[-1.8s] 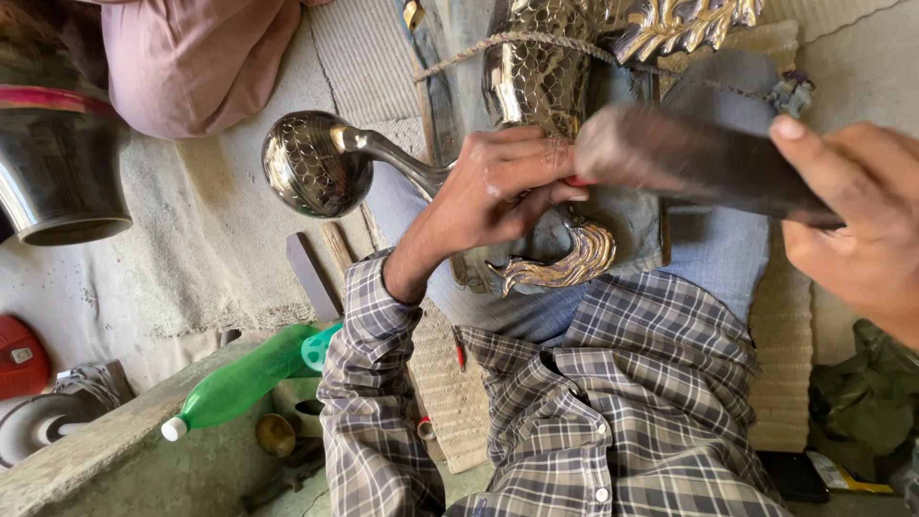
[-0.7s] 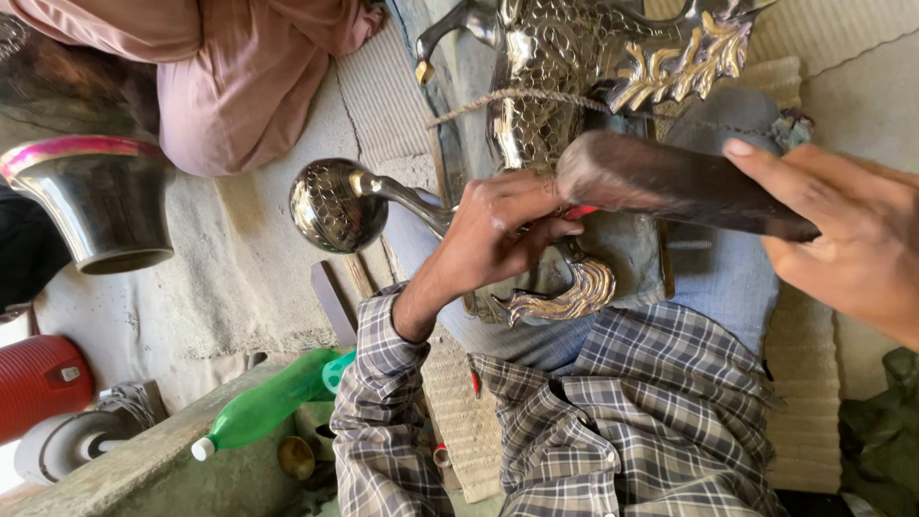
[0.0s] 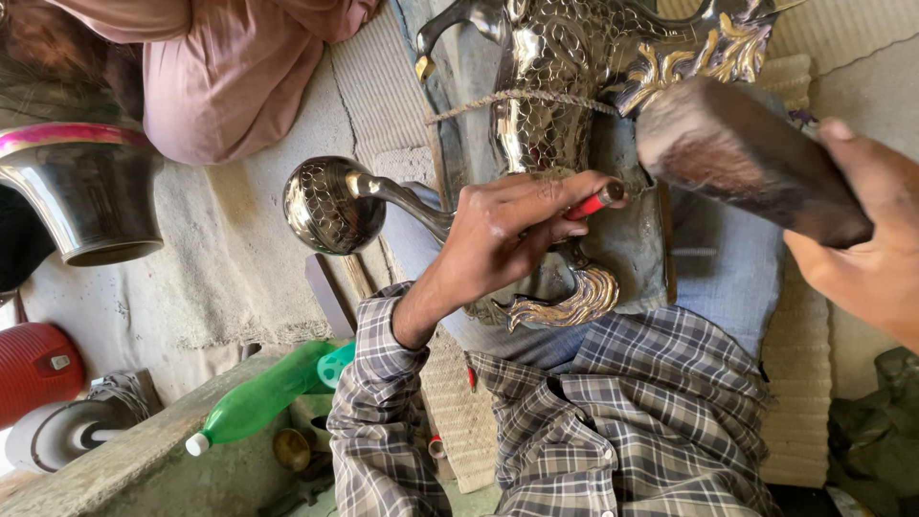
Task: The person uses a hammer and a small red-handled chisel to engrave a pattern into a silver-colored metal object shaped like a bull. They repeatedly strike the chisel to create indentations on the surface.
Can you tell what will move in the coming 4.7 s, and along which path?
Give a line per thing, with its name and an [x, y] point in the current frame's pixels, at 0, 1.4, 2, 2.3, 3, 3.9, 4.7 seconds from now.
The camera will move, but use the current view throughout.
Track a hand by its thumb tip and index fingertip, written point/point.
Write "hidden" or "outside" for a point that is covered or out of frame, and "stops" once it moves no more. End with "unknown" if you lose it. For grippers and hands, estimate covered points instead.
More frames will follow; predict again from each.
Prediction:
dark wooden bar mallet: [754, 161] [833, 110] [759, 134] [716, 187] [721, 236] [710, 214] [813, 202]
small red-handled chisel: [586, 205] [599, 202] [589, 209] [584, 225] hidden hidden [598, 237]
left hand: [566, 225]/[600, 175] [584, 228]/[611, 172] [580, 232]/[602, 182] [579, 243]/[605, 200] [558, 253]/[604, 218] [565, 243]/[602, 222] [561, 246]/[600, 214]
right hand: [798, 221]/[834, 142] [776, 213]/[778, 172] [771, 228]/[771, 117] [785, 234]/[795, 128] [811, 253]/[769, 205] [801, 242]/[790, 189] [812, 226]/[812, 192]

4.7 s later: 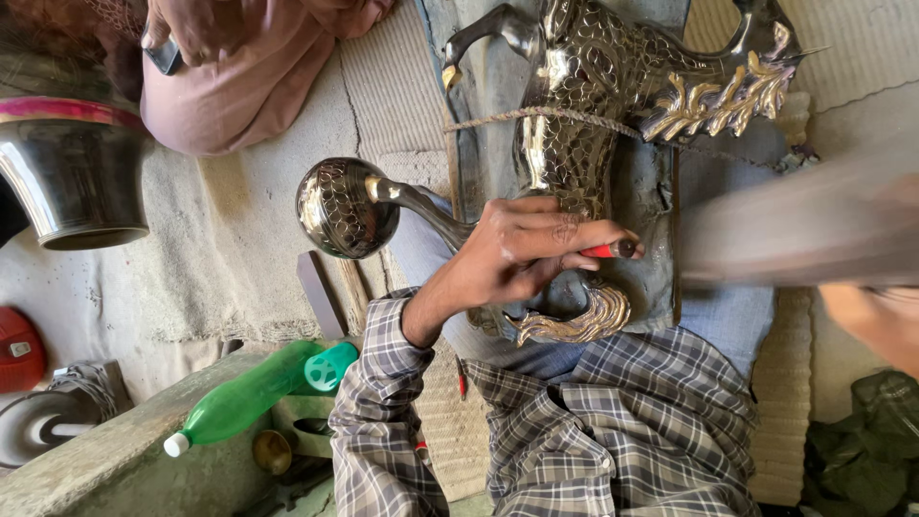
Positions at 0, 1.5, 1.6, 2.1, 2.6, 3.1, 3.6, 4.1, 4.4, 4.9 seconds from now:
dark wooden bar mallet: [804, 230] [738, 178] [692, 197] [741, 174] [689, 231] [764, 212] [805, 230] [847, 316] [720, 205] [717, 218]
small red-handled chisel: [600, 251] [588, 239] [587, 238] [595, 239] [597, 243] [599, 247] [608, 238] stops
left hand: [563, 258]/[605, 229] [569, 267]/[599, 218] [571, 262]/[602, 215] [574, 261]/[603, 222] [575, 263]/[602, 253] [574, 260]/[607, 223] [604, 250]/[640, 228] [593, 256]/[636, 218] [592, 245]/[639, 212] [594, 256]/[639, 219]
right hand: [802, 253]/[805, 221] [743, 244]/[756, 222] [748, 248]/[748, 205] [748, 242]/[769, 187] [764, 253]/[777, 187] [777, 276]/[799, 195] [721, 282]/[773, 258] [799, 293]/[807, 301] [753, 264]/[834, 207] [754, 240]/[773, 197]

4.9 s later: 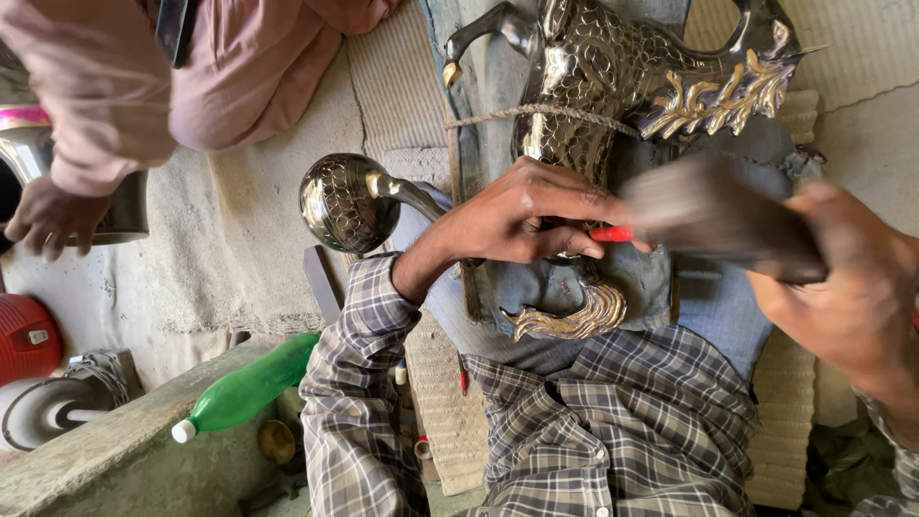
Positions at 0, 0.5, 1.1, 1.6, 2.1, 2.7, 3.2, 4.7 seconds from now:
dark wooden bar mallet: [725, 218] [831, 195] [852, 196] [711, 237] [838, 262] [772, 132] [746, 133] [640, 170]
small red-handled chisel: [610, 233] [617, 239] [617, 242] [585, 225] [553, 207] [530, 200] [521, 220] [541, 235]
left hand: [598, 254]/[643, 217] [593, 257]/[634, 220] [590, 248]/[634, 221] [574, 248]/[625, 239] [559, 229]/[569, 177] [550, 223]/[526, 165] [541, 238]/[508, 190] [564, 251]/[531, 204]
right hand: [763, 241]/[782, 198] [762, 260]/[773, 240] [770, 260]/[767, 233] [784, 265]/[784, 213] [734, 265]/[761, 252] [739, 231]/[815, 124] [747, 213]/[798, 109] [732, 212]/[689, 127]

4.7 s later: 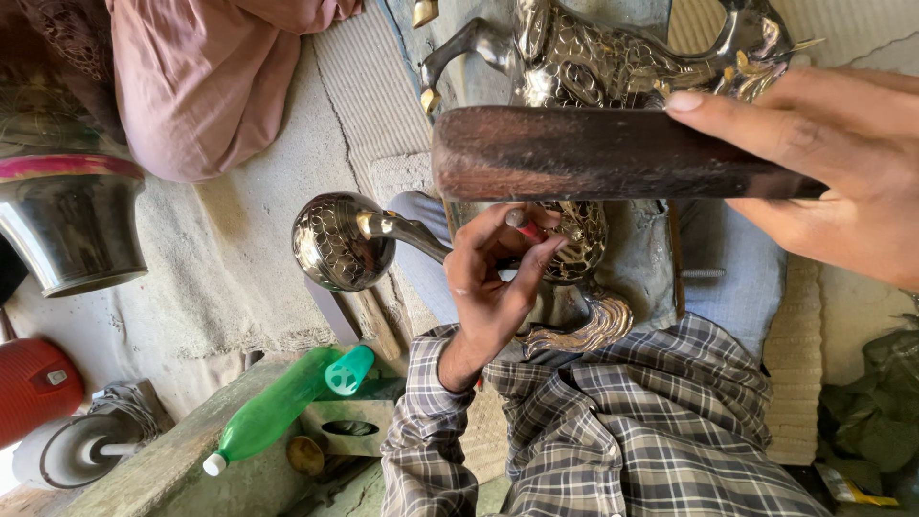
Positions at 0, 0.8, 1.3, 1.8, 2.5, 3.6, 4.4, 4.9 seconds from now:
dark wooden bar mallet: [625, 154] [604, 168] [601, 149] [605, 168] [614, 161] [652, 91] [627, 178] [634, 170]
small red-handled chisel: [530, 231] [536, 231] [535, 224] [541, 224] [546, 223] [551, 224] stops
left hand: [555, 243]/[516, 202] [557, 240]/[516, 215] [554, 238]/[524, 204] [562, 232]/[533, 205] [564, 237]/[534, 201] [567, 237]/[552, 187] [573, 240]/[561, 217] [571, 243]/[549, 215]
right hand: [723, 186]/[672, 108] [759, 168]/[650, 135] [739, 160]/[643, 120] [754, 153]/[625, 122] [752, 157]/[647, 97] [750, 125]/[708, 38] [788, 172]/[662, 141] [777, 154]/[648, 120]

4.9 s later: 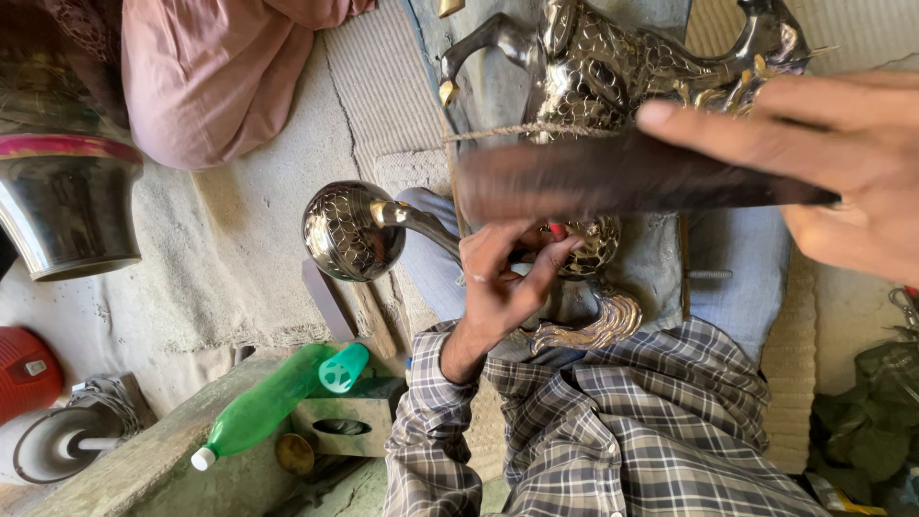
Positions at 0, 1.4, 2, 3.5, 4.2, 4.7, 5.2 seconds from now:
dark wooden bar mallet: [639, 175] [638, 160] [713, 85] [789, 85] [843, 65] [837, 56] [791, 67]
small red-handled chisel: [557, 230] [564, 220] [574, 219] [595, 205] [601, 200] stops
left hand: [573, 247]/[553, 217] [577, 239]/[560, 204] [584, 235]/[580, 187] [597, 224]/[600, 178] stops
right hand: [778, 164]/[655, 126] [751, 181]/[654, 120] [784, 166]/[701, 114] [831, 170]/[805, 89] [822, 165]/[774, 111] [829, 164]/[766, 99] [829, 165]/[794, 75]

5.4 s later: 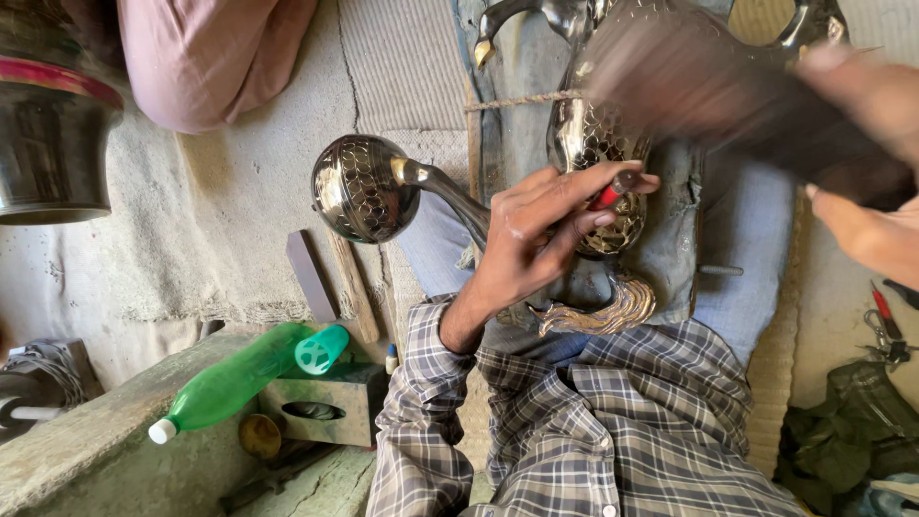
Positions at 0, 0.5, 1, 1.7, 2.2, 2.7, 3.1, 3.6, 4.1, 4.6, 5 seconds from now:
dark wooden bar mallet: [754, 108] [710, 174] [827, 176] [703, 106] [711, 81] [675, 151] [702, 93] [683, 162] [684, 155] [684, 147] [693, 164]
small red-handled chisel: [607, 195] [585, 190] [561, 184] [569, 191] [567, 183] [569, 196] [570, 188] [571, 191] [572, 194] [573, 197] hidden
left hand: [601, 218]/[615, 170] [602, 217]/[610, 199] [577, 206]/[553, 153] [583, 205]/[570, 161] [578, 197]/[565, 157] [585, 207]/[563, 183] [576, 203]/[561, 166] [584, 207]/[581, 186] [578, 215]/[537, 216] [585, 208]/[575, 176] [589, 212]/[585, 186]
right hand: [837, 177]/[796, 99] [829, 177]/[779, 115] [706, 200]/[798, 130] [813, 176]/[830, 101] [797, 176]/[782, 123] [822, 170]/[725, 112] [855, 168]/[730, 117] [856, 170]/[740, 116] [861, 184]/[754, 117] [788, 159]/[724, 90] [840, 159]/[740, 105]

